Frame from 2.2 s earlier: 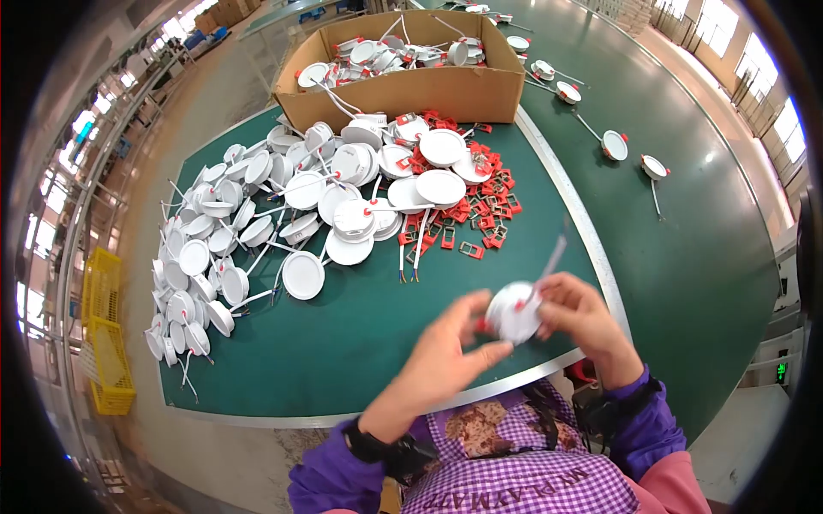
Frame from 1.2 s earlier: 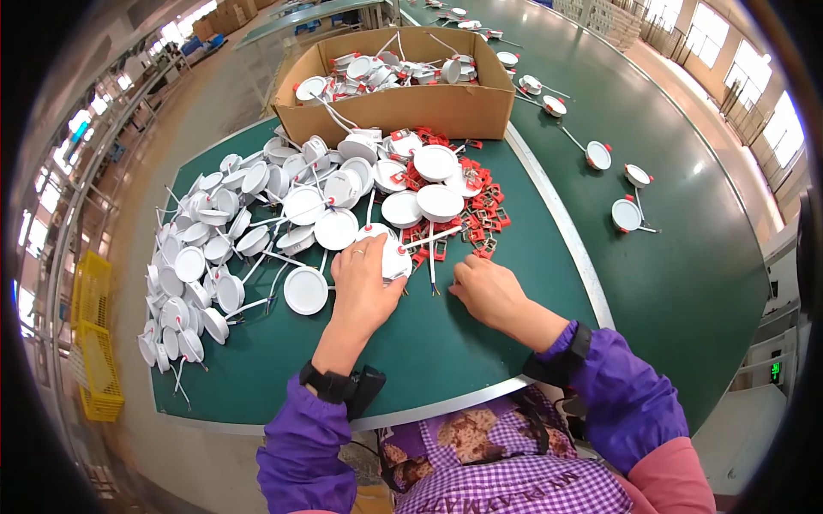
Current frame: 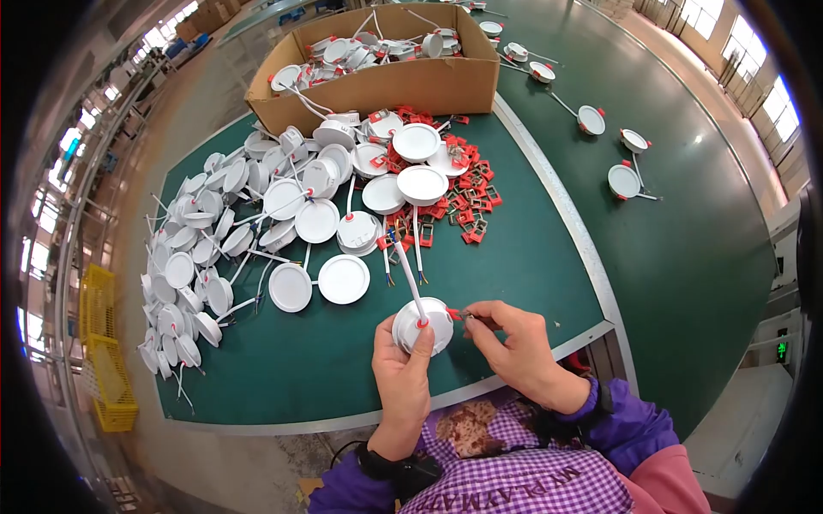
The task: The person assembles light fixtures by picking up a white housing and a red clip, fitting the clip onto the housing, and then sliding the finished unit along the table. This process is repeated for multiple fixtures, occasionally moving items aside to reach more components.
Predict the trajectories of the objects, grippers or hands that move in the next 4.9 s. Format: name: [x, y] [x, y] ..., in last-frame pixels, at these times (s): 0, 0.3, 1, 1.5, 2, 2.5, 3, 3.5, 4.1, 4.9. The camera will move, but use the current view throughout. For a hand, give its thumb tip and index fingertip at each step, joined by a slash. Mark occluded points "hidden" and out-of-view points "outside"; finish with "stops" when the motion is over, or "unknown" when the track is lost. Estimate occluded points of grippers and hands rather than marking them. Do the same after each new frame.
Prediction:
white round light housing: [423, 326] [427, 325] [433, 331] [404, 332] [398, 324] [413, 327] [397, 327] [403, 330] [443, 342] [615, 176]
red spring clip: hidden hidden hidden hidden [491, 255] [456, 292] [434, 302] [442, 299] [482, 308] hidden
left hand: [429, 329]/[413, 312] [432, 329]/[416, 314] [442, 339]/[428, 315] [419, 341]/[408, 316] [410, 334]/[404, 309] [428, 338]/[416, 316] [427, 335]/[412, 311] [435, 337]/[424, 319] [470, 357]/[465, 323] [338, 310]/[343, 262]
right hand: [471, 326]/[468, 312] [461, 332]/[461, 320] [464, 331]/[469, 300] [497, 240]/[486, 226] [498, 260]/[499, 257] [472, 293]/[473, 287] [457, 319]/[453, 304] [456, 322]/[454, 310] [484, 329]/[479, 298] [498, 266]/[488, 256]

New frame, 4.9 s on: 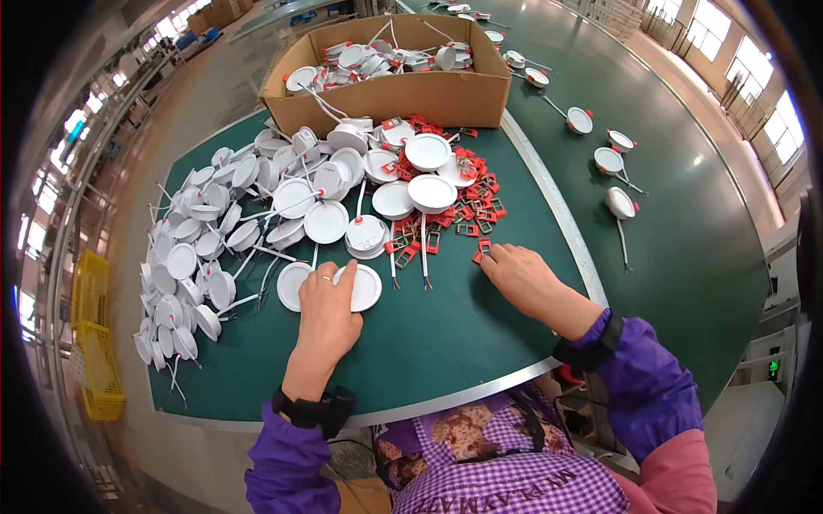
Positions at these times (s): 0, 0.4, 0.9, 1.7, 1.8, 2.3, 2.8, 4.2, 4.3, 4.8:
white round light housing: [358, 288] [392, 293] [402, 290] [423, 304] [422, 306] [428, 329] [430, 334] [453, 355] [455, 355] [459, 344]
white round light housing: [296, 287] [316, 299] [326, 300] stops
red spring clip: [480, 257] [480, 268] [471, 265] [451, 283] [450, 284] [461, 305] [463, 320] hidden hidden hidden
red spring clip: [485, 245] [485, 245] [485, 245] [485, 245] [485, 245] [485, 245] [485, 245] [442, 341] [443, 343] [445, 333]
left hand: [344, 311]/[351, 264] [378, 309]/[391, 278] [405, 304]/[393, 276] [435, 316]/[421, 295] [437, 317]/[423, 298] [440, 343]/[430, 322] [437, 346]/[428, 324] [473, 361]/[459, 355] [471, 362]/[457, 355] [474, 356]/[451, 347]
right hand: [501, 275]/[492, 266] [495, 281]/[493, 272] [488, 281]/[483, 268] [466, 308]/[465, 292] [466, 308]/[464, 295] [470, 324]/[473, 297] [474, 323]/[469, 296] [485, 361]/[473, 350] [485, 362]/[475, 353] [483, 360]/[480, 351]

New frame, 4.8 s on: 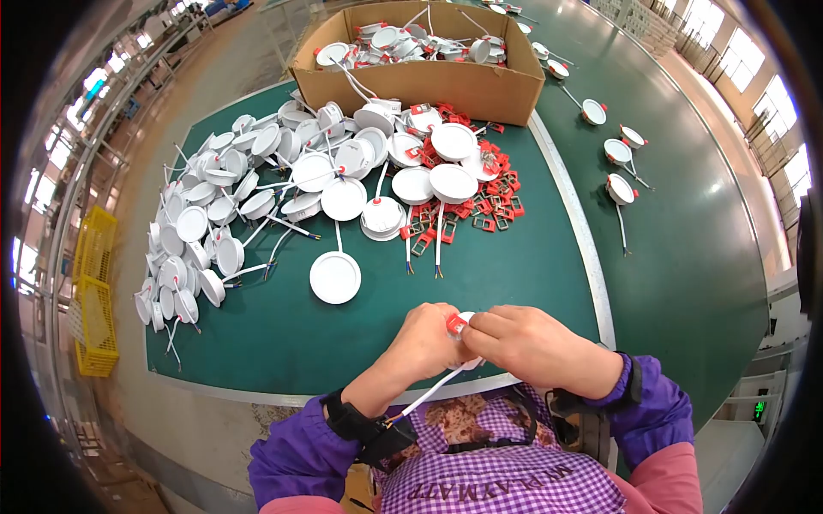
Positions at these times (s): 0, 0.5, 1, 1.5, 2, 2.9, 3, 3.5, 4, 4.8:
white round light housing: [464, 337] [465, 330] [494, 332] [522, 326] [641, 230] [639, 211] stops
white round light housing: [334, 278] [334, 278] [334, 278] [334, 278] [340, 276] [353, 303] [382, 309] [450, 318] [452, 317] [464, 340]
red spring clip: [455, 324] [460, 312] [479, 318] [496, 300] hidden hidden hidden hidden hidden hidden
red spring clip: hidden hidden [489, 221] [489, 221] [489, 221] [469, 256] [477, 253] [472, 296] [474, 296] [469, 312]
left hand: [477, 350]/[455, 339] [482, 336]/[448, 279] [498, 344]/[455, 266] [512, 343]/[482, 262] [361, 285]/[336, 246] [355, 309]/[362, 284] [390, 320]/[392, 294] [464, 323]/[452, 305] [468, 322]/[459, 307] [472, 346]/[464, 318]
right hand: [486, 355]/[485, 346] [485, 337]/[479, 307] [488, 340]/[481, 310] [494, 328]/[492, 306] [638, 220]/[644, 215] [482, 265]/[485, 258] [490, 259]/[494, 256] [487, 314]/[486, 300] [489, 327]/[483, 311] [478, 327]/[476, 301]

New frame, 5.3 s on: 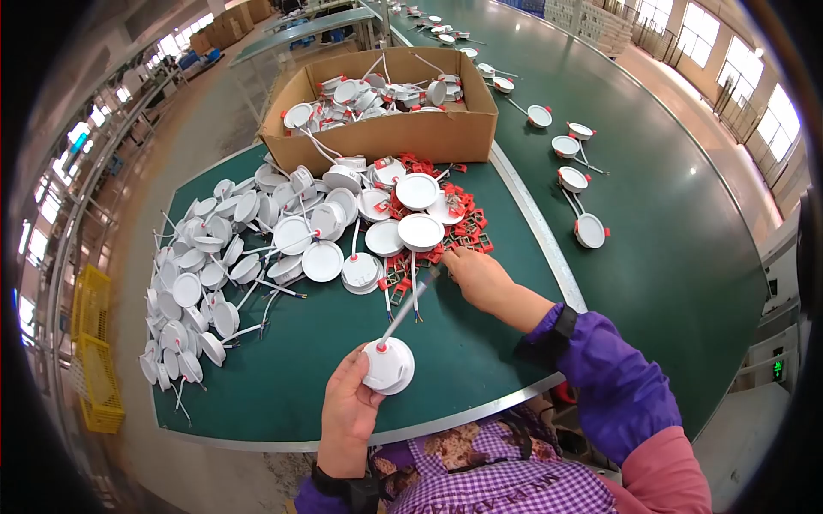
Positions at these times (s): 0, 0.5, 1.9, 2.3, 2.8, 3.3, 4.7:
white round light housing: [387, 365] [410, 341] [483, 320] [606, 234] [598, 228] stops
white round light housing: [361, 272] [361, 272] [361, 272] [367, 271] [369, 321] [399, 355] [423, 349]
red spring clip: [448, 287] [442, 309] hidden hidden hidden hidden hidden
red spring clip: hidden hidden hidden hidden [473, 252] [472, 302] [441, 330]
left hand: [361, 361]/[368, 344] [415, 356]/[404, 335] [485, 355]/[477, 318] [375, 283]/[349, 246] [388, 339]/[359, 310] [418, 368]/[383, 332] [434, 360]/[417, 342]
right hand: [457, 276]/[453, 269] [449, 316]/[455, 309] [507, 321]/[502, 301] [588, 250]/[596, 235] [483, 274]/[481, 265] [482, 313]/[482, 308] [457, 351]/[452, 336]

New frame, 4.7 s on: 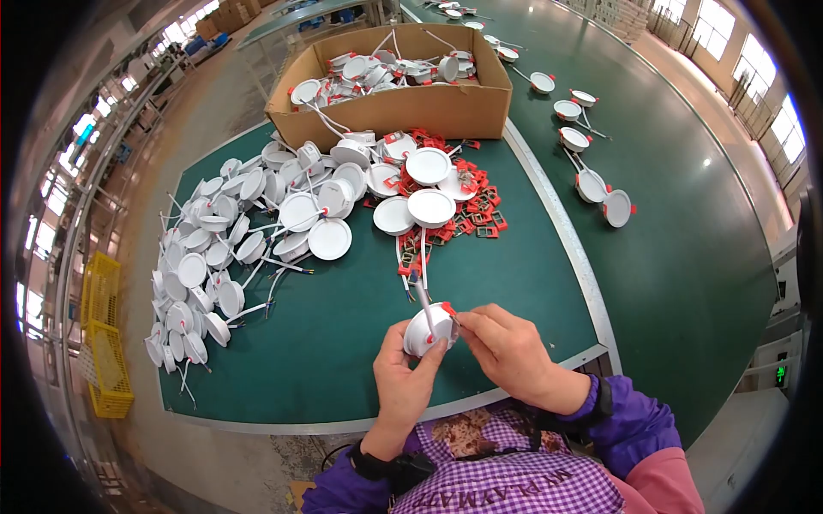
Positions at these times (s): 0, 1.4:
white round light housing: [431, 330] [418, 347]
right hand: [467, 334]/[462, 317] [470, 292]/[470, 272]

